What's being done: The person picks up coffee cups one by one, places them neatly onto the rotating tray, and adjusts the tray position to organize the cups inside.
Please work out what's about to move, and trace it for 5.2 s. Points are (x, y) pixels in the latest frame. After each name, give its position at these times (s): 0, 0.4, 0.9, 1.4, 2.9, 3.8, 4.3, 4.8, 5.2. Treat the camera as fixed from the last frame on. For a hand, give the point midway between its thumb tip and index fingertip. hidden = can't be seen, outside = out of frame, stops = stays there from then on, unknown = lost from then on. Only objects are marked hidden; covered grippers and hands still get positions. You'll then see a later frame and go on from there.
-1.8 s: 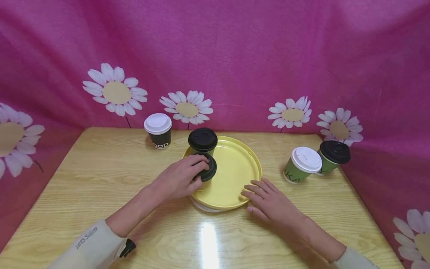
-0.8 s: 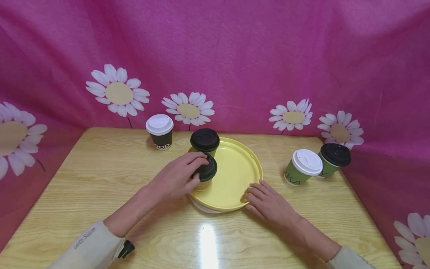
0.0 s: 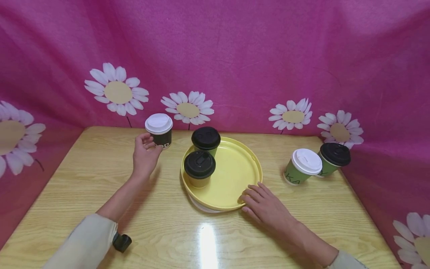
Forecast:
black cup with white lid: (159, 131) (159, 131) (159, 131) (159, 130) hidden (158, 142) (154, 153) (157, 161) (160, 169)

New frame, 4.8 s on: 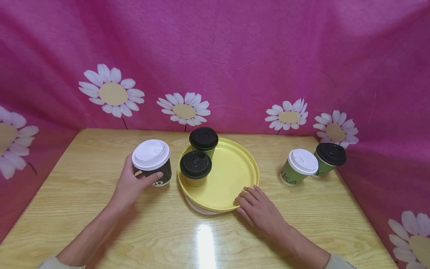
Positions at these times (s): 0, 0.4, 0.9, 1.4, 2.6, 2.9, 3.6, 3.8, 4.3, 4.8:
black cup with white lid: (153, 163) (156, 171) (171, 184) (190, 188) (214, 185) (216, 185) (218, 186) stops
left hand: (156, 160) (160, 169) (175, 181) (191, 185) (215, 184) (217, 184) stops

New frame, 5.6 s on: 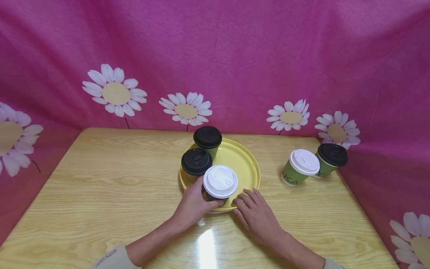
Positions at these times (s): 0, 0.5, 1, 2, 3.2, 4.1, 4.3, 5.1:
left hand: (219, 185) (214, 187) (205, 181) (233, 185) (229, 185) stops

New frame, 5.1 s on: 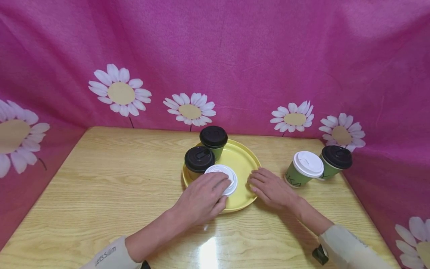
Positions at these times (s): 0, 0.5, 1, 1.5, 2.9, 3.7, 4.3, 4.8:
black cup with white lid: (220, 185) (217, 184) (214, 182) (210, 180) (205, 177) (203, 174) stops
green cup with black lid: (214, 143) (216, 142) (218, 142) (222, 142) (227, 143) stops
brown cup with black lid: (200, 164) (200, 161) (200, 159) (202, 156) (203, 151) stops
left hand: (229, 186) (224, 185) (220, 183) (217, 182) (221, 180) (231, 207) (230, 206) (227, 206)
right hand: (250, 184) (251, 191) (249, 195) (246, 198) (240, 202) (238, 203) stops

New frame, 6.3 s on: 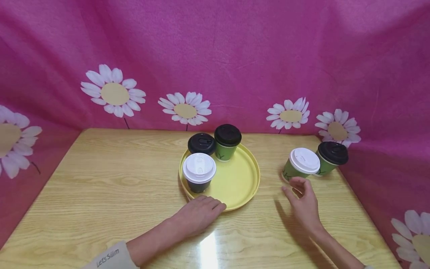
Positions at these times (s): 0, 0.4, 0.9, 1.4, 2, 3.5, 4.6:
green cup with white lid: (300, 166) (300, 166) (300, 166) (300, 166) (300, 165) (257, 171) (238, 178)
left hand: (222, 206) (222, 206) (222, 206) (222, 206) (222, 206) (222, 207) (229, 199)
right hand: (287, 181) (298, 180) (302, 172) (301, 167) (299, 164) (256, 170) (240, 177)

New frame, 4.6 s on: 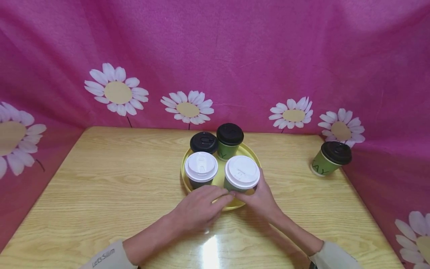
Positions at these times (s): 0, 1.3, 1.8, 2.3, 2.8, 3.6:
green cup with white lid: (241, 177) (233, 181) stops
left hand: (230, 198) (237, 183) stops
right hand: (242, 176) (234, 181) (235, 183) (235, 184) (245, 182) (261, 164)

